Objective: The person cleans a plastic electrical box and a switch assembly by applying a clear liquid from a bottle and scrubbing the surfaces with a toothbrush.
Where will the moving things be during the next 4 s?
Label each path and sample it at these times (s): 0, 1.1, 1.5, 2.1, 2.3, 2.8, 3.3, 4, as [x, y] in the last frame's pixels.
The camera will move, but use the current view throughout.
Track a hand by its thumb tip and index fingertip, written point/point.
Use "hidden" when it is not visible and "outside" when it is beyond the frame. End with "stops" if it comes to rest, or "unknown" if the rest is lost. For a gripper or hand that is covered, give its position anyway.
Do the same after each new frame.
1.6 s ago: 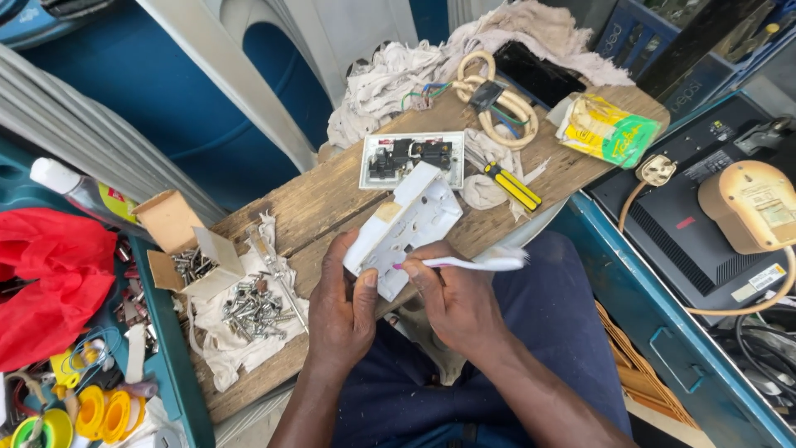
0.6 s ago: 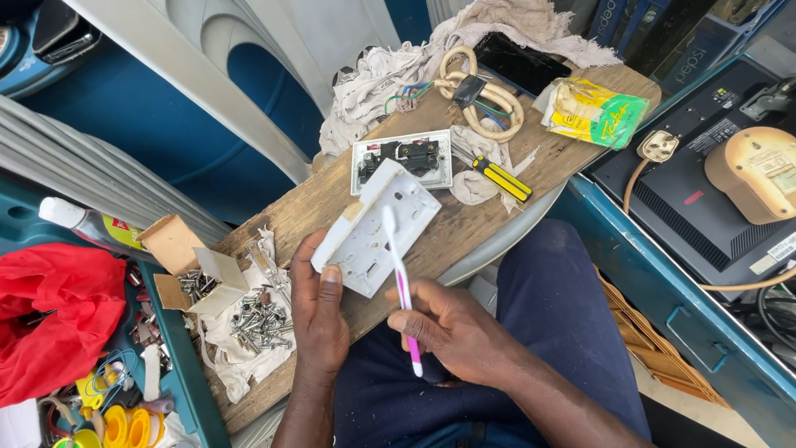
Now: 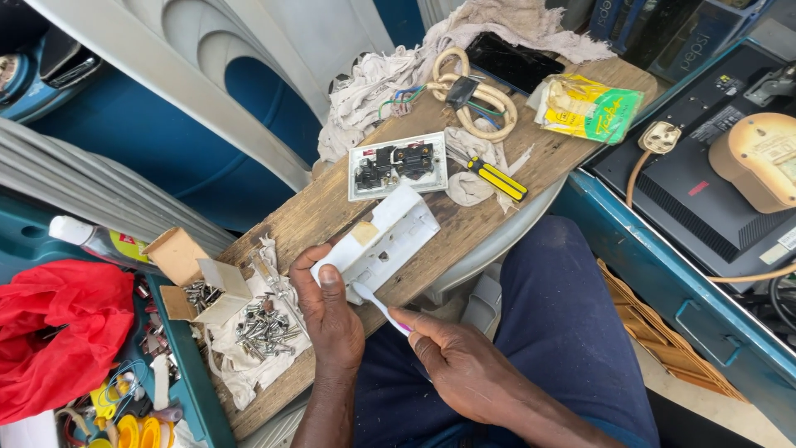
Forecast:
white plastic electrical box: [377, 241] [373, 240] [372, 242] [375, 242] [375, 241] [373, 240] [362, 233] [373, 240]
white and purple toothbrush: [398, 324] [396, 316] [397, 325] [415, 313] [430, 292] [437, 264] [420, 273] hidden
left hand: [326, 271]/[327, 251] [343, 272]/[340, 250] [345, 270]/[338, 250] [348, 273]/[341, 253] [348, 274]/[341, 252] [350, 271]/[342, 251] [321, 252]/[324, 243] [348, 252]/[358, 234]
right hand: [411, 337]/[389, 305] [420, 339]/[397, 304] [412, 340]/[393, 312] [430, 327]/[410, 296] [449, 313]/[425, 280] [456, 285]/[440, 252] [433, 287]/[416, 255] [416, 318]/[408, 266]

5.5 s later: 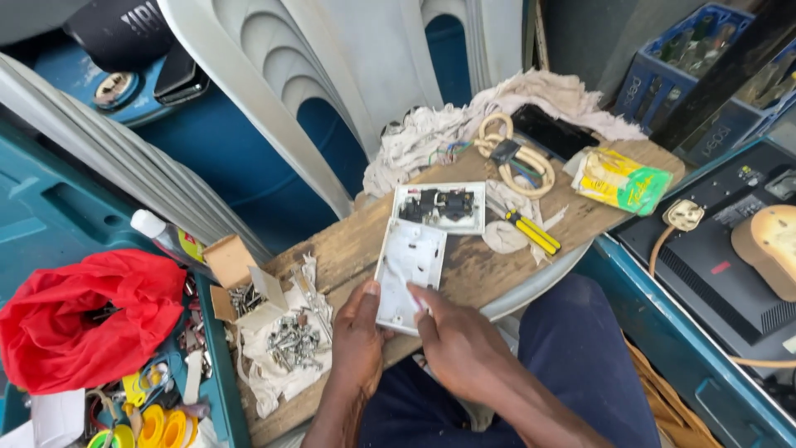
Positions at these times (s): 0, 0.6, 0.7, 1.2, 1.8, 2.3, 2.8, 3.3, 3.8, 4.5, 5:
white plastic electrical box: [410, 275] [410, 272] [405, 272] [430, 305] [423, 293] [426, 297] [426, 294] [395, 271] [379, 276] [373, 273] [369, 278]
white and purple toothbrush: [417, 299] [401, 277] [401, 273] [455, 273] [443, 297] [423, 330] [427, 321] [442, 318] [445, 318] [437, 334] [414, 346]
left hand: [373, 287]/[392, 277] [376, 288]/[375, 259] [371, 286]/[371, 259] [402, 306]/[403, 282] [389, 295]/[387, 282] [390, 309]/[379, 271] [374, 301]/[388, 281] [369, 319]/[367, 270] [358, 285]/[361, 261] [361, 283]/[362, 271] [356, 287]/[348, 273]
right hand: [417, 311]/[410, 287] [408, 291]/[402, 266] [405, 291]/[398, 262] [472, 296]/[457, 267] [457, 320]/[445, 291] [442, 347]/[422, 318] [442, 340]/[428, 311] [446, 344]/[440, 306] [452, 341]/[444, 303] [446, 355]/[436, 320] [429, 373]/[414, 337]

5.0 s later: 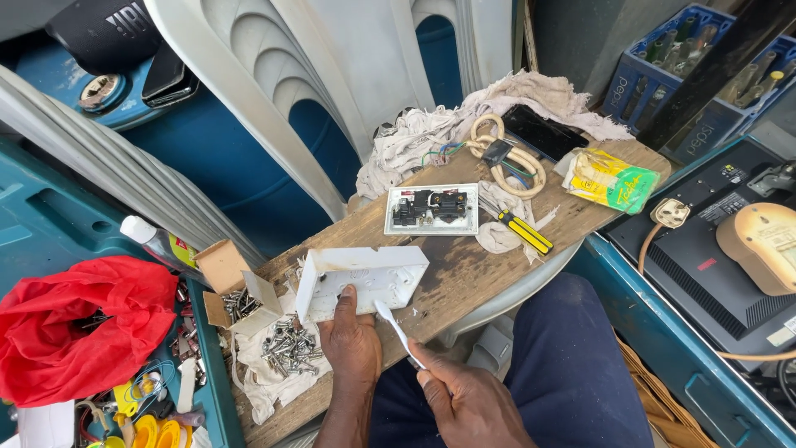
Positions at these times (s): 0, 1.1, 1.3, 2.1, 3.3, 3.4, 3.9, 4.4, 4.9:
white plastic electrical box: [362, 280] [352, 284] [352, 284] [357, 280] [389, 284] [380, 281] [384, 284] [387, 283] [405, 273]
white and purple toothbrush: [408, 347] [411, 340] [409, 340] [453, 324] [470, 260] [466, 263] [475, 272] [465, 282] [477, 282]
left hand: [348, 290]/[341, 276] [338, 295]/[333, 282] [339, 296]/[330, 280] [346, 290]/[341, 273] [335, 284]/[353, 286] [323, 284]/[338, 303] [332, 286]/[348, 302] [346, 284]/[351, 309] [358, 268]/[356, 257]
right hand: [423, 374]/[408, 338] [426, 364]/[413, 329] [428, 369]/[411, 335] [465, 347]/[454, 314] [475, 268]/[469, 252] [469, 273]/[466, 251] [463, 277]/[458, 247] [473, 260]/[474, 242] [487, 262]/[496, 237]

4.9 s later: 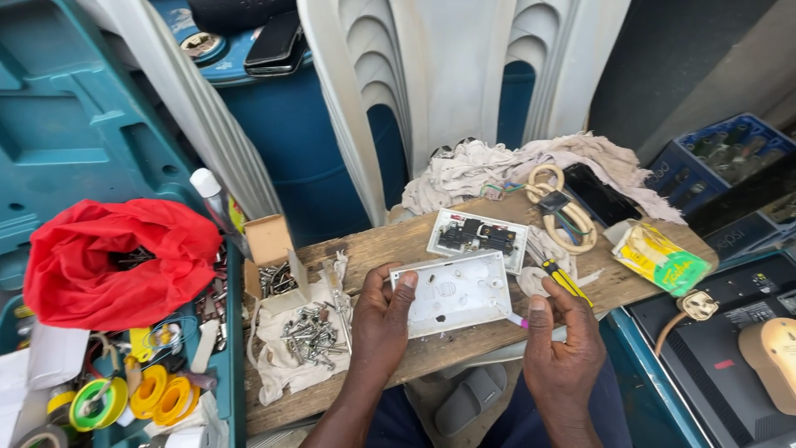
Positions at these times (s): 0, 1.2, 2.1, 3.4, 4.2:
white plastic electrical box: [451, 294] [478, 302] [486, 304] stops
white and purple toothbrush: [519, 321] hidden [495, 282] stops
clear bottle with white cap: [225, 212] [225, 212] [225, 212] [223, 207] [510, 335]
left hand: [409, 277]/[401, 265] [437, 286]/[428, 253] [348, 282]/[334, 226] [208, 180]/[192, 177] [449, 280]/[430, 286]
right hand: [537, 305]/[548, 283] [529, 307]/[541, 279] [526, 328]/[554, 283] [574, 330]/[632, 291] [517, 373]/[554, 329]

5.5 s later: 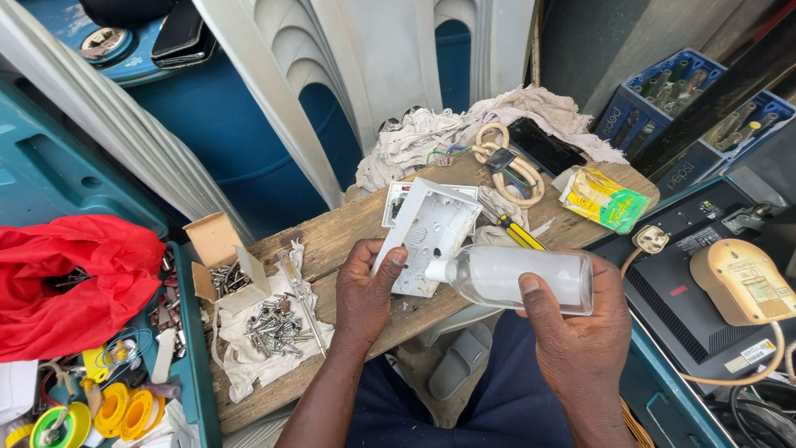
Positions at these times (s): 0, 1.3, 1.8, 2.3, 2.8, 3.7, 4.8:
clear bottle with white cap: [512, 277] [491, 270] [488, 272] [497, 263] [499, 261] [537, 248] [539, 201]
left hand: [401, 252]/[399, 249] [393, 253]/[393, 251] [390, 252]/[392, 250] [389, 251]/[391, 252] [389, 251]/[392, 251] [394, 248]/[394, 253] [400, 234]/[393, 257]
right hand: [530, 279]/[559, 260] [498, 271]/[534, 240] [491, 272]/[530, 245] [513, 249]/[537, 231] [519, 248]/[537, 229] [560, 241]/[598, 223] [558, 194]/[592, 177]

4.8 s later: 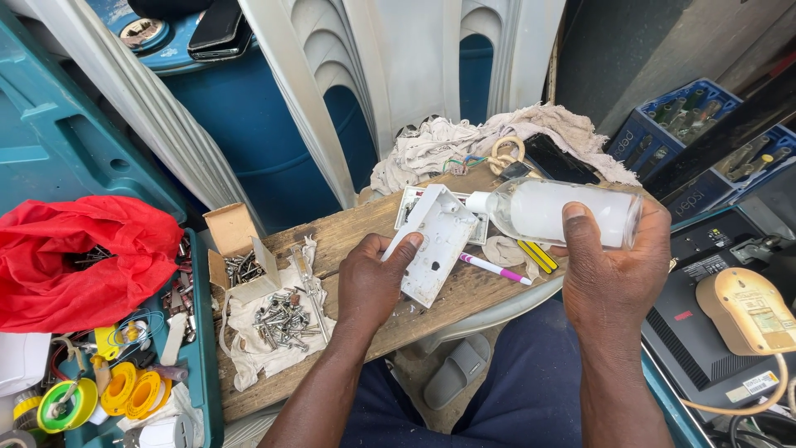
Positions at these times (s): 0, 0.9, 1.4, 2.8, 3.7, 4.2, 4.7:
white plastic electrical box: [430, 244] [432, 264] [434, 267] [427, 269] [431, 272] stops
clear bottle with white cap: [557, 213] [530, 220] [532, 219] [512, 250] [535, 249] [530, 251] [526, 253]
left hand: [415, 236]/[406, 258] [403, 239]/[414, 257] [402, 243]/[415, 261] [387, 239]/[413, 259] stops
right hand: [576, 207]/[609, 194] [551, 215]/[580, 207] [552, 216]/[583, 210] [539, 246]/[564, 227] [579, 244]/[591, 218] [573, 248]/[582, 225] [568, 249]/[579, 226]

